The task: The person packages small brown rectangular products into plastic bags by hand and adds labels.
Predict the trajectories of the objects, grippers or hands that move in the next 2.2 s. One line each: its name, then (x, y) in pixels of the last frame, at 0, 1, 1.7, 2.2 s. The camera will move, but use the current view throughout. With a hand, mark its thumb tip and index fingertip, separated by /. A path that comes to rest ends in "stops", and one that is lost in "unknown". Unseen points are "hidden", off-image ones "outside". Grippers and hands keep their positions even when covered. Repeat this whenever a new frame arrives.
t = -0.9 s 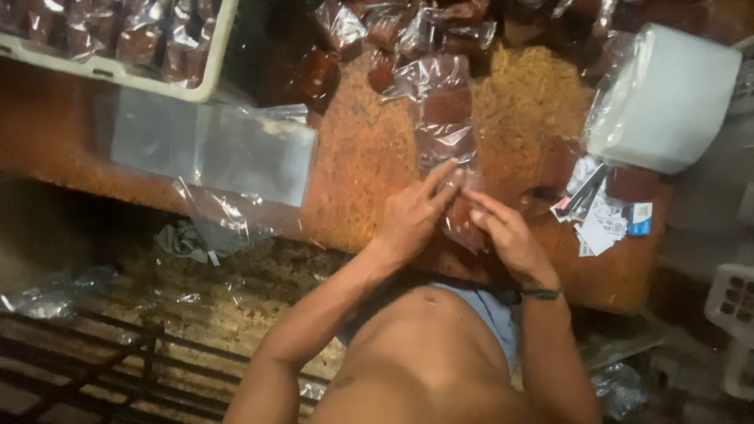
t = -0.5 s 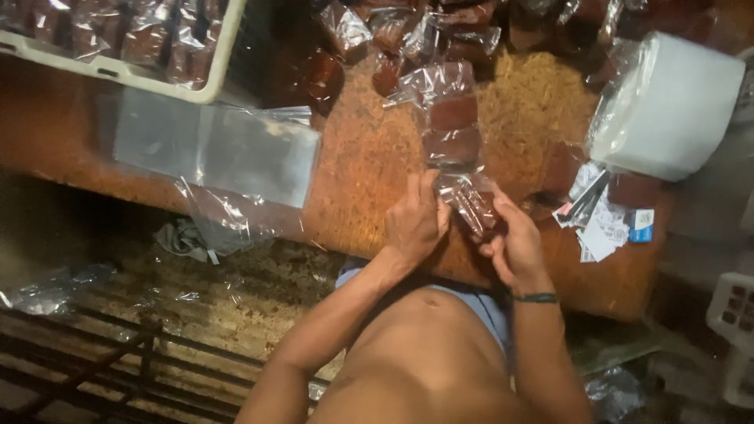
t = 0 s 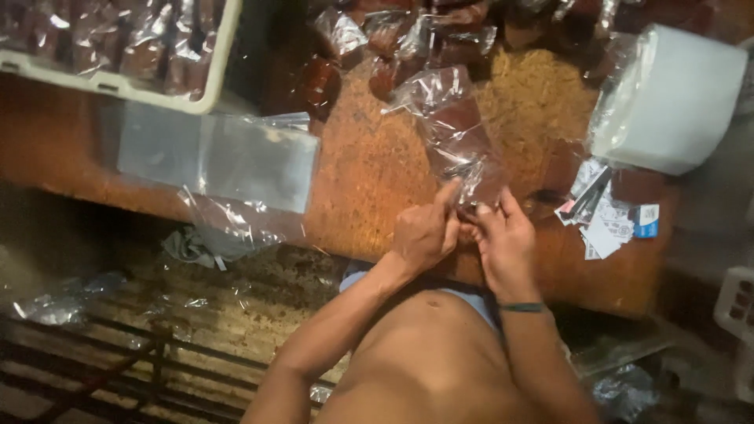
plastic-wrapped brown block: (477, 186) (478, 183) (480, 173) (475, 160)
clear plastic bag of brown blocks: (454, 121) (488, 113) (482, 107) (481, 97)
left hand: (452, 214)/(455, 177) (449, 202)/(461, 150) (445, 186)/(473, 165) (494, 218)/(501, 200)
right hand: (481, 205)/(496, 177) (470, 199)/(501, 159) (473, 185)/(507, 155) (475, 181)/(506, 156)

